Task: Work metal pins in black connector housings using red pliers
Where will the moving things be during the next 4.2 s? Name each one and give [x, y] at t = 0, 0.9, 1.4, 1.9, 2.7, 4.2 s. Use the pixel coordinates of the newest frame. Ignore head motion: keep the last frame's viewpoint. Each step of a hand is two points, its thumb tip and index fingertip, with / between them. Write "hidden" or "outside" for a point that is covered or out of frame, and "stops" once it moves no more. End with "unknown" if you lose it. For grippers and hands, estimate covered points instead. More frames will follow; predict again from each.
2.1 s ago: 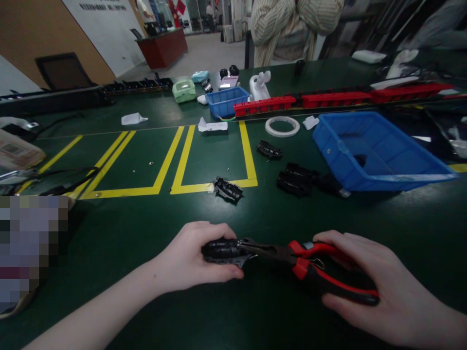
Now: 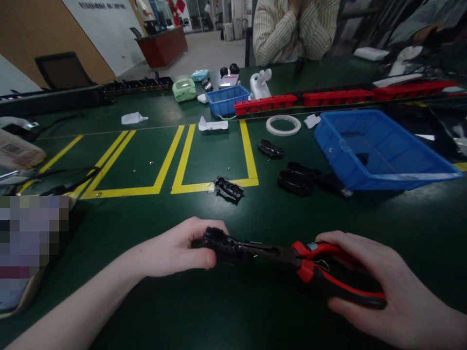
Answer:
red and black needle-nose pliers: [312, 264] [308, 270] [312, 272] [312, 293] [328, 304] [325, 281]
black connector housing: [221, 246] [230, 253] [226, 256] [222, 274] [226, 301] [234, 271]
left hand: [223, 261]/[223, 262] [229, 236]/[224, 259] [225, 237]/[216, 260] [221, 249]/[221, 262] [227, 267]/[217, 286] [252, 337]/[251, 246]
right hand: [323, 288]/[317, 241] [324, 291]/[313, 243] [330, 297]/[316, 242] [334, 314]/[312, 251] [344, 315]/[318, 259] [338, 304]/[321, 248]

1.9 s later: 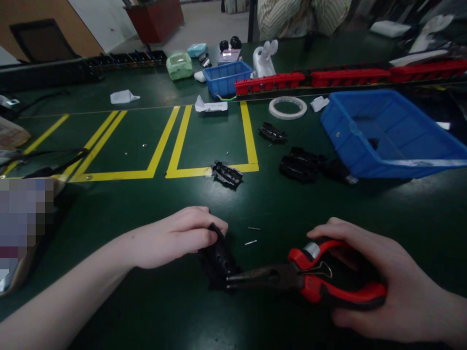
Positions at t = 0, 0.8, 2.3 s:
red and black needle-nose pliers: [310, 278] [325, 289] [325, 267]
black connector housing: [219, 259] [223, 285] [232, 256]
left hand: [218, 234]/[218, 247] [225, 252]/[214, 270] [249, 324]/[250, 231]
right hand: [331, 298]/[314, 238] [341, 299]/[318, 246] [336, 289]/[323, 235]

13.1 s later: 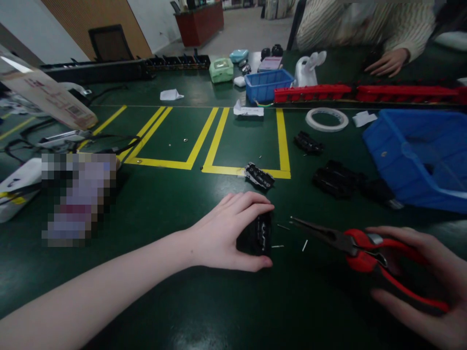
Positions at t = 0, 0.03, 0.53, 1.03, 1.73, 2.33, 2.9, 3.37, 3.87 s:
red and black needle-nose pliers: [365, 253] [363, 248] [339, 228] [342, 226] stops
black connector housing: [258, 234] [257, 234] [257, 244] [255, 238] [253, 233] [255, 234] [253, 245] [251, 245] [257, 243]
left hand: [272, 269]/[278, 211] [270, 266]/[278, 210] [274, 257]/[286, 242] [261, 258]/[290, 241] [263, 294]/[269, 233] [265, 282]/[254, 246] [264, 285]/[254, 249] [263, 285]/[254, 250] [265, 295]/[257, 247]
right hand: [362, 272]/[369, 230] [362, 272]/[369, 230] [346, 249]/[361, 209] [364, 277]/[330, 276] [314, 280]/[286, 267] [267, 272]/[257, 273] [261, 278]/[251, 280] [259, 282]/[250, 285] [283, 270]/[271, 246]

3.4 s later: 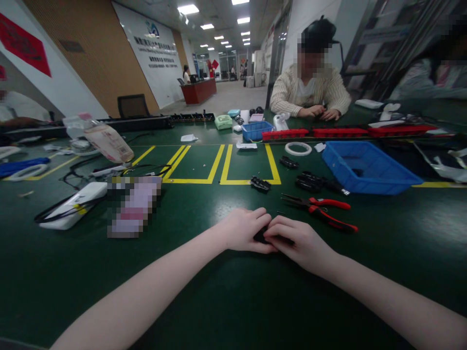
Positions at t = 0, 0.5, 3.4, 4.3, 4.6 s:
red and black needle-nose pliers: [317, 207] [317, 207] [307, 186] [301, 198] [297, 198]
black connector housing: [261, 235] [265, 234] [259, 214] [265, 207] [265, 209]
right hand: [271, 240]/[266, 243] [284, 228]/[275, 217] [295, 188]/[296, 177] [285, 201]/[295, 196] [290, 196]/[294, 198]

